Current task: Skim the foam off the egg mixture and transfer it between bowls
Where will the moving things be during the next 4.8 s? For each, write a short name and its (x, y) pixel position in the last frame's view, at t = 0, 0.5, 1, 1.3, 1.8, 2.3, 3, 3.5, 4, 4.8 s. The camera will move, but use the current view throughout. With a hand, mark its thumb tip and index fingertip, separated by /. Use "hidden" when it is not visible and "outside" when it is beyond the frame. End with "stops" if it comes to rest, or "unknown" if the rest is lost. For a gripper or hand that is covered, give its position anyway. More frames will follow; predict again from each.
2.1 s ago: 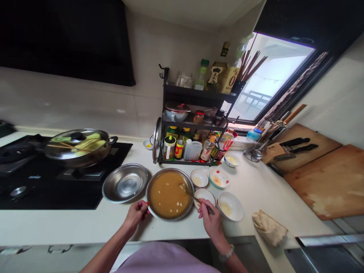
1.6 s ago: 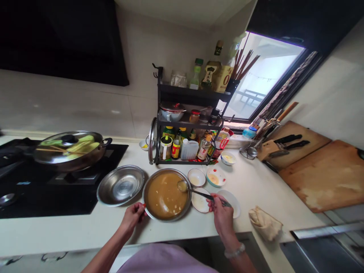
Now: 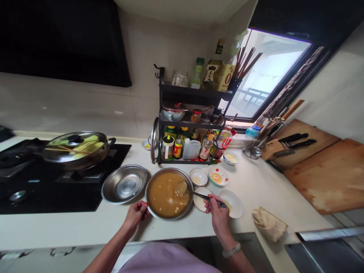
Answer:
small steel ladle with black handle: (197, 194) (203, 191) (231, 184) (227, 182) (181, 200) (194, 199) (194, 198) (199, 193) (194, 195) (210, 188)
right hand: (211, 196)/(209, 195) (219, 193)/(216, 193) (245, 186)/(243, 187) (233, 193)/(229, 189) (190, 209)/(183, 207) (200, 201)/(195, 199) (204, 201)/(200, 199) (211, 197)/(208, 195) (204, 196)/(201, 195) (227, 191)/(225, 191)

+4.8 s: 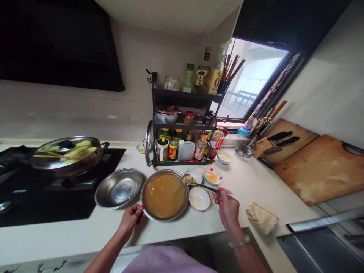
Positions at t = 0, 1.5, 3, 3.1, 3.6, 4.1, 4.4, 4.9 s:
small steel ladle with black handle: (204, 187) (192, 191) (209, 184) (199, 189) (194, 197) (201, 191) (220, 182) (226, 182)
right hand: (220, 188)/(218, 189) (204, 193)/(202, 192) (219, 194)/(216, 189) (210, 198)/(206, 194) (208, 196)/(205, 196) (216, 191)/(214, 191) (235, 185)/(235, 186) (232, 190)/(229, 187)

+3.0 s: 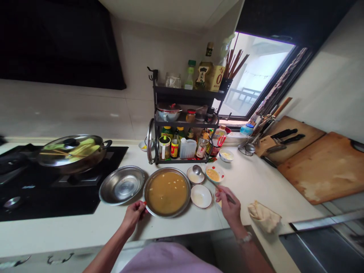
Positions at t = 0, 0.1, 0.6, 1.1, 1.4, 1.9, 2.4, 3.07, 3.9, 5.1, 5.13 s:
small steel ladle with black handle: (211, 182) (201, 187) (195, 194) (203, 188) (222, 180) (228, 180) (194, 191) (195, 190) (230, 180) (188, 190) (189, 190)
right hand: (221, 191)/(217, 187) (212, 195)/(207, 192) (209, 193)/(207, 193) (218, 188)/(216, 189) (237, 183)/(237, 183) (234, 188)/(231, 185) (203, 198)/(199, 195) (208, 190)/(206, 190) (240, 182)/(239, 182) (201, 190)/(198, 189) (201, 190)/(199, 190)

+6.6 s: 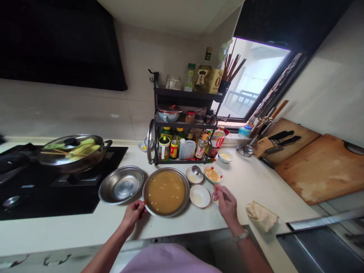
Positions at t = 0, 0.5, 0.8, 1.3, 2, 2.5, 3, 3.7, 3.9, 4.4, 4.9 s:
small steel ladle with black handle: (208, 180) (188, 191) (193, 191) (208, 184) (221, 177) (184, 190) (191, 189) (218, 181) (227, 181) (207, 180) (188, 188)
right hand: (219, 191)/(214, 186) (199, 193)/(196, 192) (207, 191)/(204, 191) (225, 186)/(223, 187) (227, 190)/(223, 185) (191, 195)/(187, 193) (204, 188)/(202, 188) (233, 183)/(232, 184) (239, 183)/(238, 183) (216, 191)/(211, 186) (193, 189)/(190, 188)

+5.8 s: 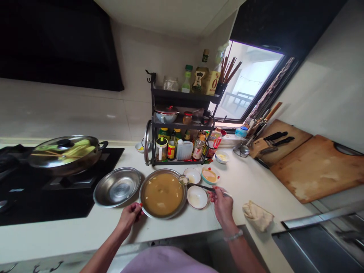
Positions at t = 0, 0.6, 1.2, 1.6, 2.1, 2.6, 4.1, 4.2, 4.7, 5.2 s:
small steel ladle with black handle: (200, 186) (224, 180) (191, 190) (187, 191) (195, 188) (224, 179) (194, 189) (197, 187) (224, 179) (221, 177)
right hand: (215, 187)/(213, 188) (230, 185)/(229, 182) (197, 197)/(193, 193) (200, 191)/(197, 191) (209, 188)/(208, 188) (236, 183)/(234, 183) (208, 189)/(206, 189) (212, 188)/(211, 188) (235, 182)/(234, 182) (229, 189)/(226, 184)

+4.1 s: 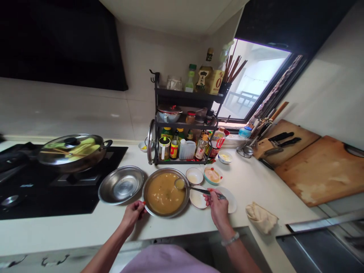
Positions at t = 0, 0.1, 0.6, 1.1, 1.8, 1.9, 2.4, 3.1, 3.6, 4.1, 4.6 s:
small steel ladle with black handle: (196, 189) (200, 186) (227, 180) (224, 177) (189, 194) (191, 193) (199, 187) (211, 179) (190, 191) (188, 192) (204, 182)
right hand: (210, 189)/(209, 189) (215, 188)/(214, 188) (239, 183)/(238, 183) (233, 190)/(229, 184) (201, 194)/(199, 194) (204, 193)/(202, 193) (214, 188)/(213, 189) (220, 189)/(217, 184) (199, 199)/(195, 195) (202, 193)/(200, 193) (218, 185)/(216, 185)

